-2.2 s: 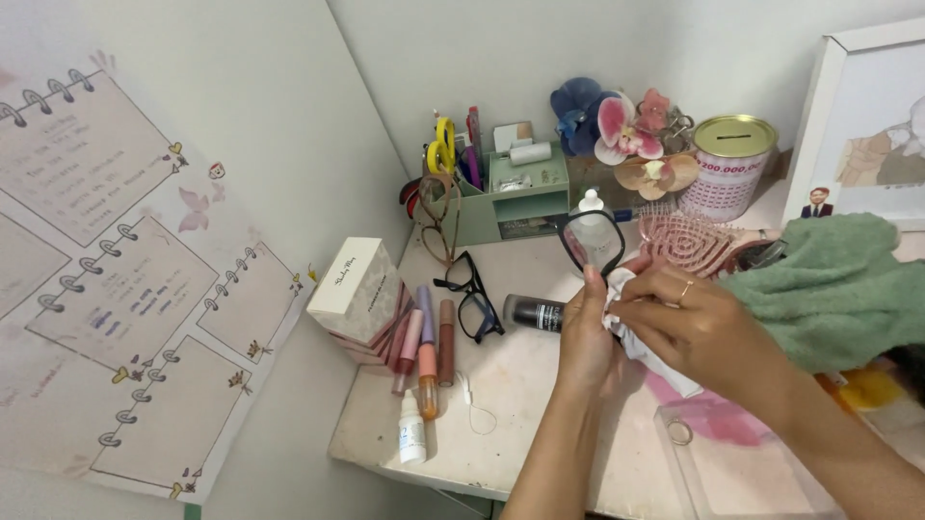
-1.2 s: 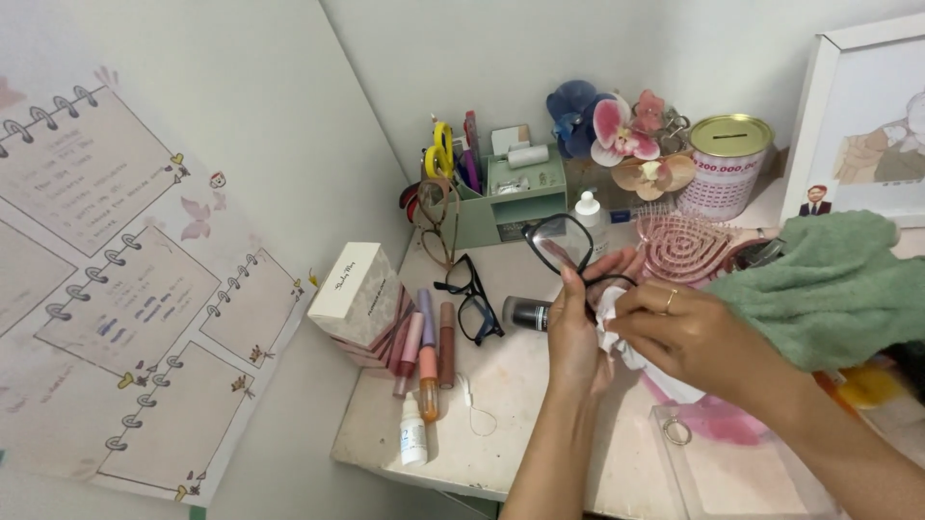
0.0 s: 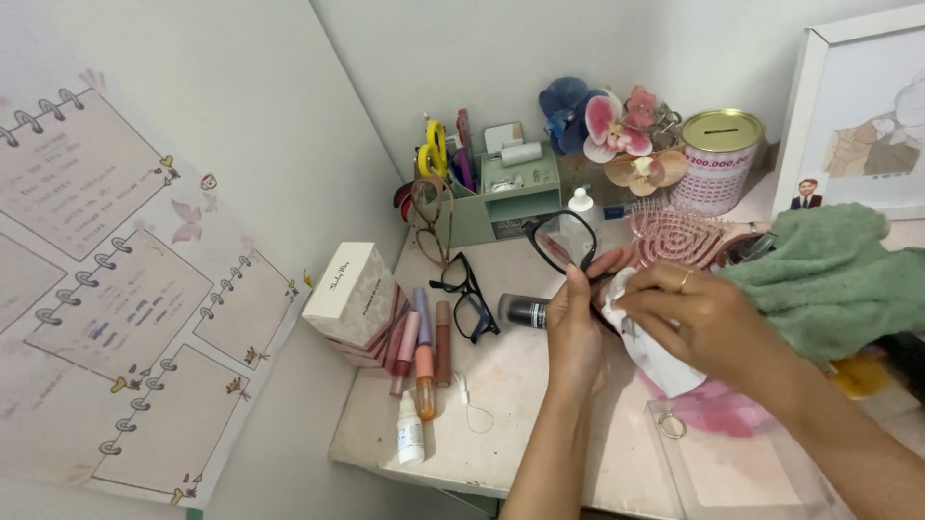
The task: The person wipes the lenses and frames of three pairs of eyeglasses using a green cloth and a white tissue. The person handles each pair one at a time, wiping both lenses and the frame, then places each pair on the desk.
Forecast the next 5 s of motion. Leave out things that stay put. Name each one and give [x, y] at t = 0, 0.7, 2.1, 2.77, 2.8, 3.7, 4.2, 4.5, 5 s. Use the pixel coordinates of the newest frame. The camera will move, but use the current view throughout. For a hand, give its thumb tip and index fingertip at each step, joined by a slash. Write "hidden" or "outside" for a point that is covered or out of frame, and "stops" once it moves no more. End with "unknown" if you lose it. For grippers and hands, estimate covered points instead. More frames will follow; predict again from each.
black eyeglasses with pink temples: [590, 277] [625, 269] [605, 284] [605, 282] [603, 281] [583, 294] [446, 331] [436, 405] [599, 421]
white tissue: [649, 344] [661, 313] [656, 357] [699, 351] [704, 338] [750, 294] [663, 394] [636, 450] [688, 402]
left hand: [573, 267]/[618, 254] [638, 290]/[632, 333] [569, 282]/[633, 293] [583, 275]/[629, 283] [592, 274]/[629, 289] [574, 281]/[606, 271] [439, 322]/[497, 335] [458, 374]/[511, 380] [437, 461]/[441, 429]
right hand: [625, 312]/[614, 306] [647, 272]/[640, 267] [625, 316]/[619, 315] [665, 304]/[657, 294] [676, 295]/[668, 282] [741, 269]/[711, 257] [580, 312]/[566, 343] [578, 336]/[540, 326] [633, 297]/[652, 347]

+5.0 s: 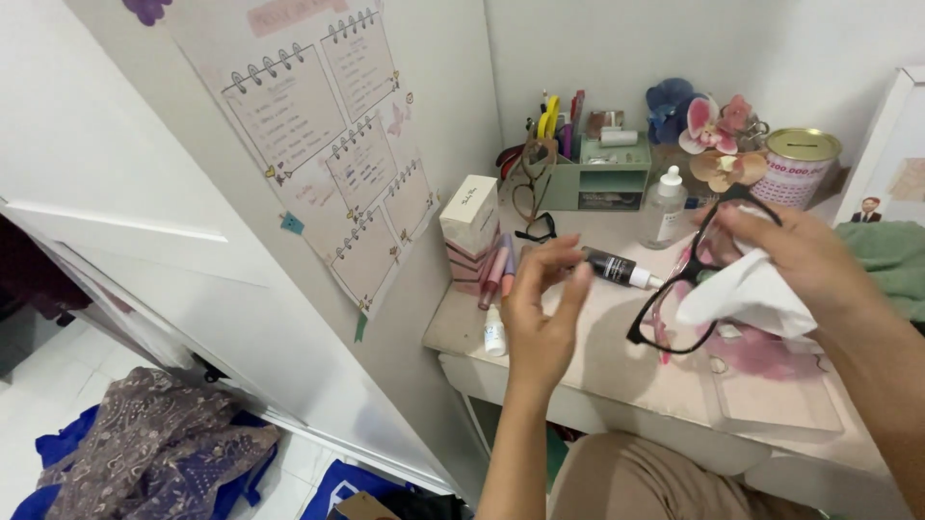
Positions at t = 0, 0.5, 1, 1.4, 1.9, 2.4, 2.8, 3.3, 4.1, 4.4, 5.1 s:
black eyeglasses with pink temples: [694, 270] [605, 285] [615, 231] [602, 139] [583, 109] [557, 163] [554, 175] stops
black eyeglasses with blue-tinted lenses: [538, 234] [538, 234] [538, 234] [538, 234] [538, 234] [538, 234] [538, 234] [538, 234] [542, 232] [545, 226] [710, 232]
white tissue: [749, 296] [684, 358] [645, 296] [629, 169] [604, 141] [589, 175] [586, 189] [647, 203] [743, 293] [710, 276] [718, 239]
left hand: [582, 270]/[580, 259] [575, 284]/[549, 243] [601, 211]/[606, 177] [546, 185]/[557, 174] [571, 193]/[562, 185] [571, 195]/[562, 185] [571, 195]/[559, 184] [582, 202]/[571, 186] [578, 239]/[552, 243] [565, 244]/[557, 233] [687, 246]/[703, 210]
right hand: [721, 215]/[728, 254] [648, 290]/[624, 281] [602, 250]/[593, 237] [597, 137]/[600, 125] [572, 111]/[580, 101] [550, 162]/[560, 153] [549, 176]/[558, 162] [600, 176]/[616, 156] [746, 270]/[729, 215] [725, 256]/[728, 222] [739, 226]/[727, 213]

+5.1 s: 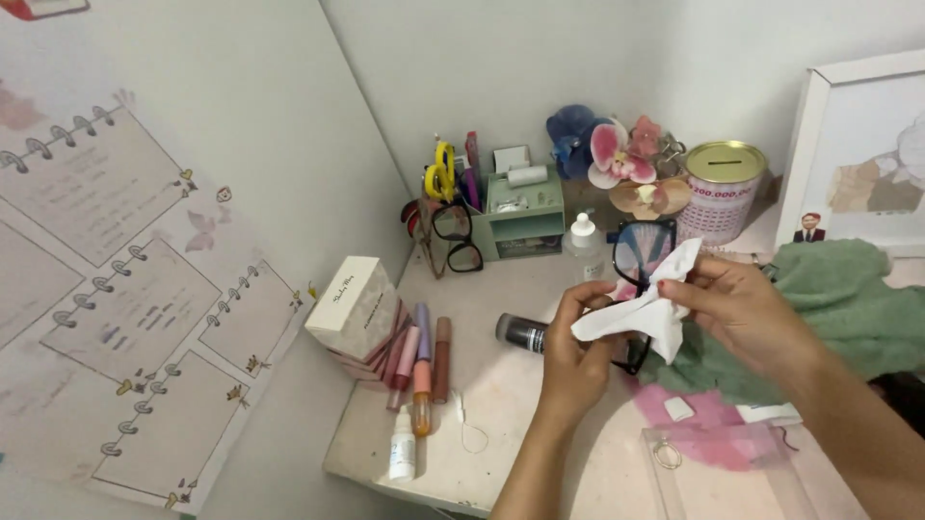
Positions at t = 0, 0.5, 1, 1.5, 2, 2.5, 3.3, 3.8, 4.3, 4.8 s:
black eyeglasses with blue-tinted lenses: [639, 293] [603, 315] [600, 304] [612, 315] [617, 308] [619, 322] [640, 328] [656, 340] [666, 344] [652, 338]
white tissue: [646, 308] [639, 331] [617, 332] [640, 309] [633, 339] [652, 328] [691, 299] [693, 310] [717, 305] [698, 313]
left hand: [606, 333]/[615, 289] [612, 352]/[621, 337] [630, 348]/[632, 357] [644, 346]/[644, 363] [630, 356]/[624, 364] [623, 344]/[631, 340] [646, 342]/[650, 354] [666, 356]/[671, 374] [676, 357]/[682, 374] [665, 353]/[672, 365]
right hand: [665, 292]/[651, 275] [657, 308]/[658, 279] [607, 339]/[609, 297] [645, 294]/[630, 291] [632, 325]/[622, 310] [651, 307]/[641, 297] [684, 278]/[696, 248] [676, 286]/[686, 259] [689, 285]/[695, 260] [687, 294]/[687, 271]

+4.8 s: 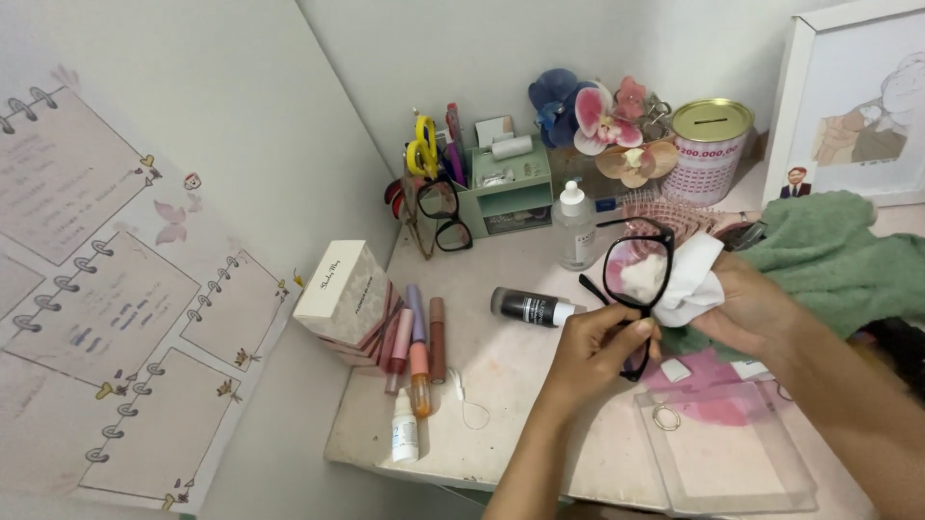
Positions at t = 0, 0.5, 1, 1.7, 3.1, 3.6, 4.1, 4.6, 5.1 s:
black eyeglasses with blue-tinted lenses: [642, 308] [623, 302] [540, 269] [560, 281] [619, 273] [605, 267] [627, 270] stops
white tissue: [684, 280] [706, 262] [671, 305] [608, 315] [662, 302] [663, 313] [664, 301] [666, 315] [672, 307]
left hand: [654, 322]/[662, 334] [635, 318]/[655, 320] [552, 271]/[565, 243] [556, 276]/[585, 256] [624, 267]/[657, 298] [604, 256]/[641, 294] [637, 262]/[659, 304] [637, 268]/[660, 310] [636, 270]/[670, 307]
right hand: [672, 262]/[671, 239] [692, 253]/[684, 235] [651, 319]/[642, 274] [623, 285]/[617, 267] [632, 292]/[626, 269] [637, 319]/[629, 310] [636, 304]/[642, 298] [635, 303]/[658, 312] [653, 304]/[644, 294]

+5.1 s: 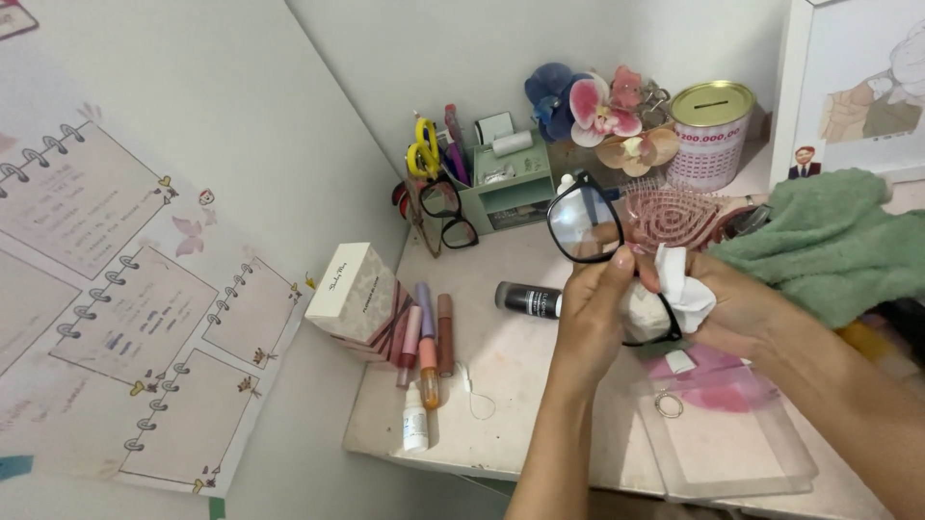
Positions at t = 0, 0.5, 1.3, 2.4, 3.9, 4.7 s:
black eyeglasses with blue-tinted lenses: [617, 261] [609, 252] [626, 263] [611, 264] [573, 291] [679, 322]
white tissue: [676, 295] [692, 292] [694, 291] [693, 305] [702, 264] [682, 278]
left hand: [629, 260]/[664, 295] [619, 248]/[654, 284] [614, 244]/[666, 286] [594, 242]/[651, 291] [571, 278]/[607, 331] [710, 322]/[709, 389]
right hand: [657, 292]/[649, 283] [674, 286]/[647, 278] [670, 278]/[669, 285] [683, 329]/[657, 298] [689, 249]/[677, 237] [662, 273]/[643, 264]

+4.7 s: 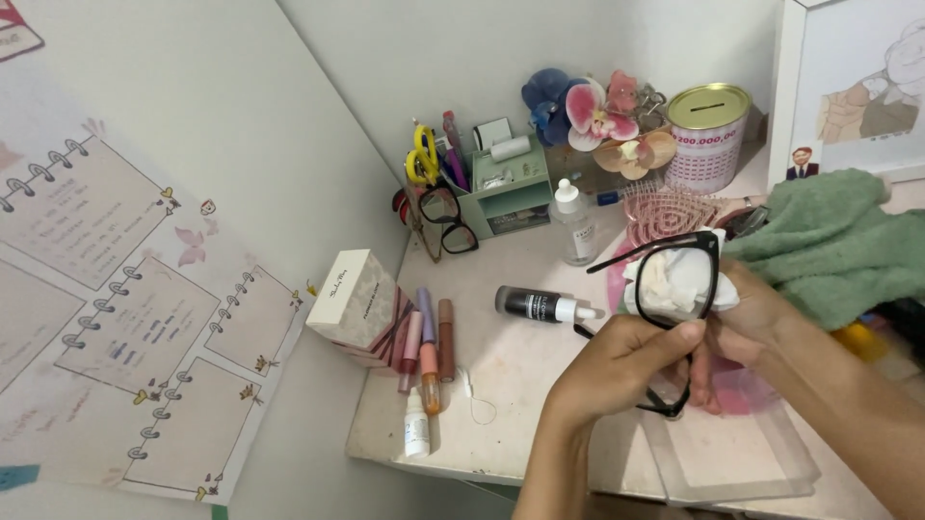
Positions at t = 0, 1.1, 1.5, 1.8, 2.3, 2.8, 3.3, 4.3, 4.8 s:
black eyeglasses with blue-tinted lenses: [679, 326] [660, 320] [666, 321] [615, 318] [536, 343] [553, 257] [551, 327] [487, 195] [499, 197]
white tissue: [682, 282] [713, 276] [698, 292] [721, 283] [687, 342] stops
left hand: [710, 326]/[711, 394] [680, 313]/[690, 379] [680, 317]/[685, 382] [638, 312]/[663, 373] [567, 345]/[611, 366] [439, 363]/[454, 334] [469, 328]/[478, 329] [491, 253]/[488, 233] [518, 245]/[512, 235]
right hand: [662, 277]/[643, 268] [679, 269]/[658, 270] [669, 295]/[652, 293] [714, 276]/[697, 268] [680, 337]/[649, 310] [586, 334]/[570, 331] [524, 377]/[511, 370] [471, 168]/[466, 167] [468, 161]/[469, 161]

